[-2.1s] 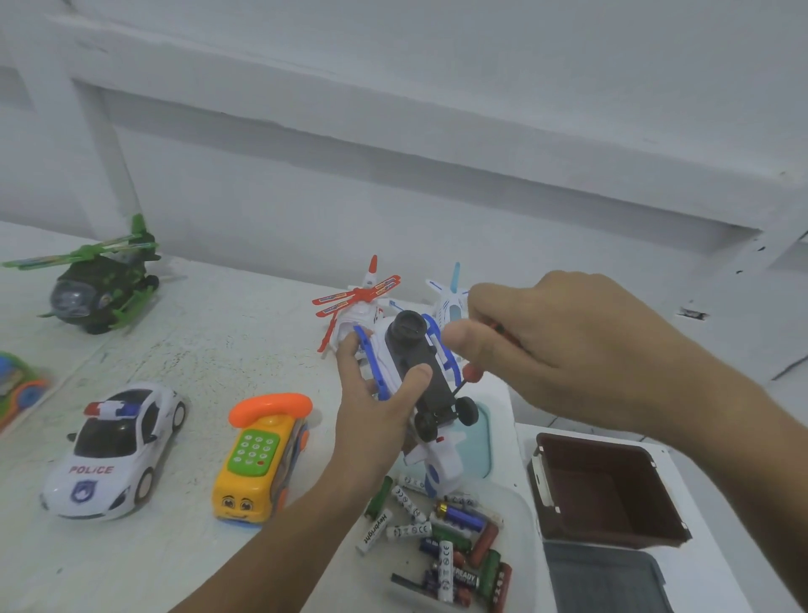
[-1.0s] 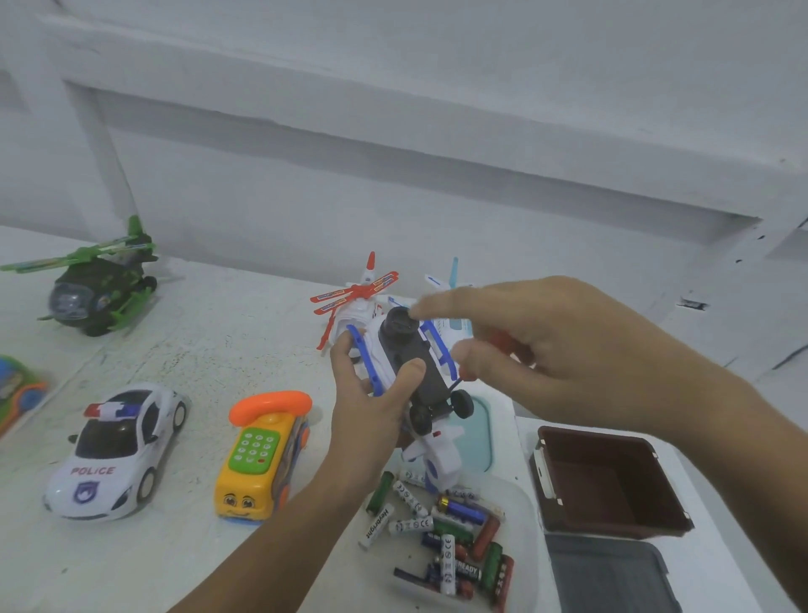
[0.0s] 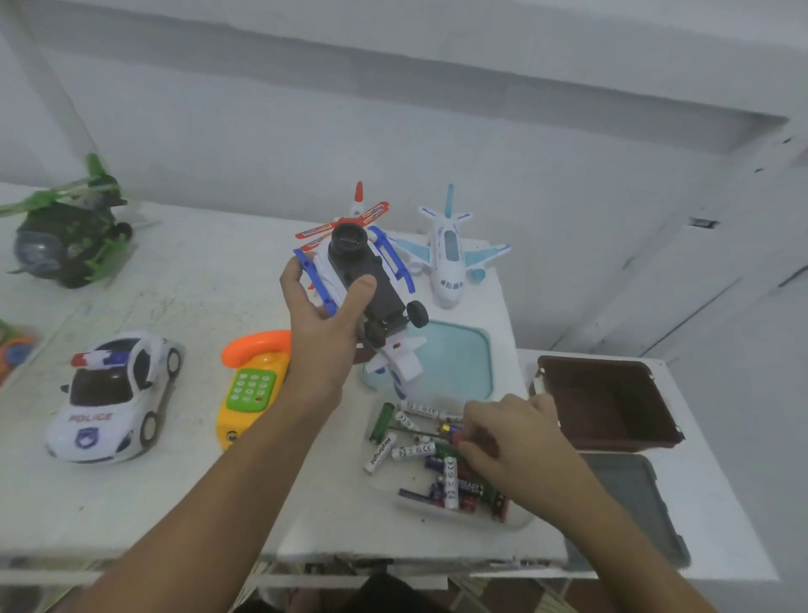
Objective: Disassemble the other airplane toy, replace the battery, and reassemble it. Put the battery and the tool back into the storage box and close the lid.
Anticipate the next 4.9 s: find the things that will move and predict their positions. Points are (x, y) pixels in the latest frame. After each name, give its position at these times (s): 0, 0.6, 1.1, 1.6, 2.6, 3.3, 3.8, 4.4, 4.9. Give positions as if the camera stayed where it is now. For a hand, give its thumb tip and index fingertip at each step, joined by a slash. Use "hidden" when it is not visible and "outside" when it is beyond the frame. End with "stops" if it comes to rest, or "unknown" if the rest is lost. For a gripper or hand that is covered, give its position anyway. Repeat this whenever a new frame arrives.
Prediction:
blue and white toy helicopter: (362, 288) (372, 282) (310, 228) (236, 187) (216, 201) (224, 229) stops
red-handled screwdriver: (452, 434) (469, 453) stops
teal plastic lid: (442, 363) (442, 363) (442, 363) (442, 363) (442, 363) (442, 363) (442, 363) (442, 363) (426, 354)
left hand: (367, 280)/(318, 249) (370, 269)/(346, 259) (233, 178)/(287, 190) (219, 179)/(169, 111) (194, 204)/(196, 166) (198, 248)/(206, 202) (183, 233)/(168, 171) (401, 275)/(407, 240) (418, 352)/(392, 320)
right hand: (458, 436)/(471, 442) (447, 341)/(441, 325) (285, 222)/(288, 172) (244, 134)/(241, 143) (215, 197)/(226, 199) (221, 256)/(230, 217) (221, 209)/(226, 178) (440, 259)/(435, 248) (480, 357)/(490, 359)

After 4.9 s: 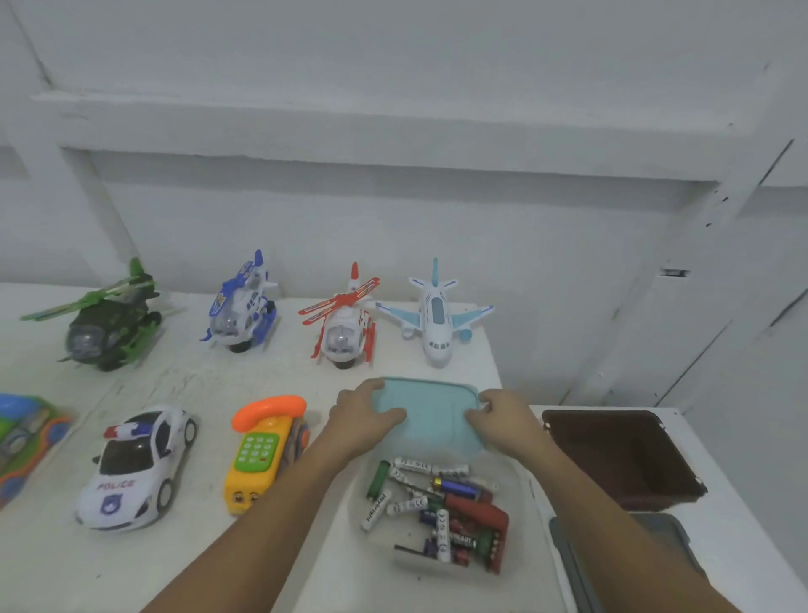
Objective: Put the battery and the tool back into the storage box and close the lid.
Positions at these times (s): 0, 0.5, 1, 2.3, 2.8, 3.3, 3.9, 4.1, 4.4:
teal plastic lid: (429, 415) (451, 398) (452, 498) (443, 504) (440, 501) (442, 496) (442, 491) (444, 479) (452, 488)
clear plastic tub of batteries: (438, 512) (438, 512) (438, 512) (443, 537) (441, 537) (442, 535) (442, 531) (444, 525) (453, 536)
left hand: (408, 409)/(385, 381) (386, 407)/(365, 353) (361, 490)/(363, 468) (374, 513)/(364, 467) (372, 506)/(364, 472) (368, 505)/(361, 472) (367, 434)/(372, 458) (367, 414)/(367, 426) (373, 429)/(393, 412)
right hand: (469, 410)/(480, 412) (512, 415)/(523, 389) (531, 524)/(536, 513) (513, 509)/(511, 472) (510, 503)/(506, 465) (507, 494)/(508, 455) (505, 437)/(498, 470) (510, 421)/(494, 443) (514, 423)/(495, 417)

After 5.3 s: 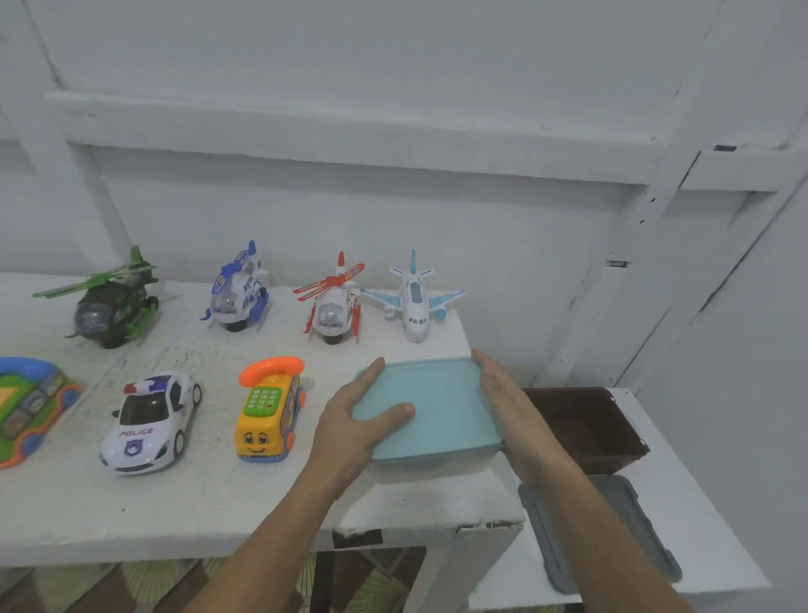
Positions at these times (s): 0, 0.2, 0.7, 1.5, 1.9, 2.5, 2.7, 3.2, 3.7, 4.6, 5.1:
teal plastic lid: (428, 407) (430, 415) (500, 417) (602, 398) (572, 430) (571, 430) (571, 431) (571, 431) (571, 431) hidden hidden
clear plastic tub of batteries: (432, 465) (434, 473) (498, 475) hidden hidden hidden hidden hidden hidden hidden hidden
gray storage box lid: (609, 528) (609, 528) (609, 528) (609, 528) (609, 528) (609, 528) (609, 528) (600, 520) (622, 514) (578, 418) (578, 420)
left hand: (415, 410)/(388, 357) (416, 416)/(390, 361) (494, 438)/(469, 361) (603, 403)/(580, 372) (575, 433)/(555, 403) (563, 424)/(547, 395) (586, 422)/(570, 401) (595, 540)/(552, 501) (607, 540)/(571, 505) (559, 426)/(534, 411) (559, 430)/(520, 408)
right hand: (481, 365)/(465, 351) (481, 380)/(475, 357) (532, 407)/(541, 364) (618, 391)/(614, 368) (585, 426)/(580, 405) (584, 415)/(583, 399) (626, 416)/(624, 404) (631, 528)/(637, 496) (665, 524)/(666, 484) (613, 424)/(612, 402) (614, 427)/(614, 403)

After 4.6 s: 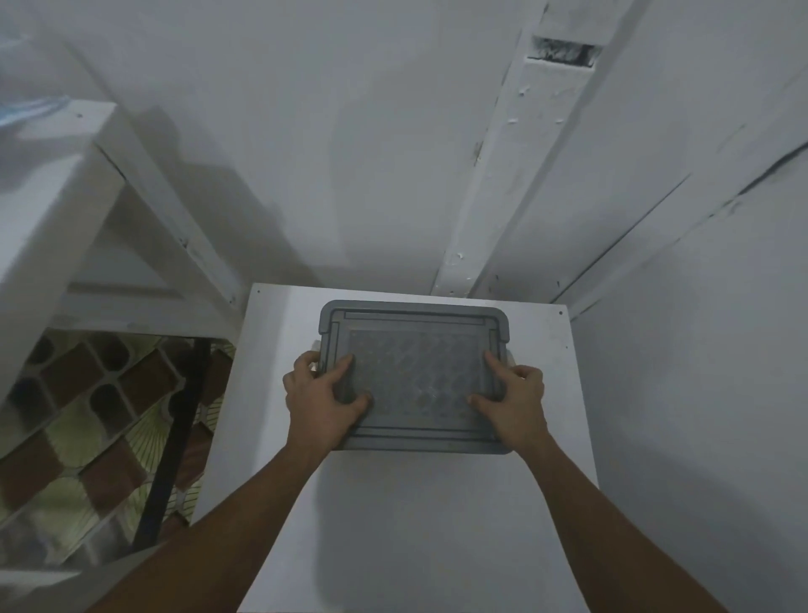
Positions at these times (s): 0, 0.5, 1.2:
left hand: (370, 390)/(346, 355) (369, 394)/(322, 348) (365, 393)/(325, 361)
right hand: (468, 394)/(491, 351) (470, 396)/(495, 353) (475, 398)/(504, 363)

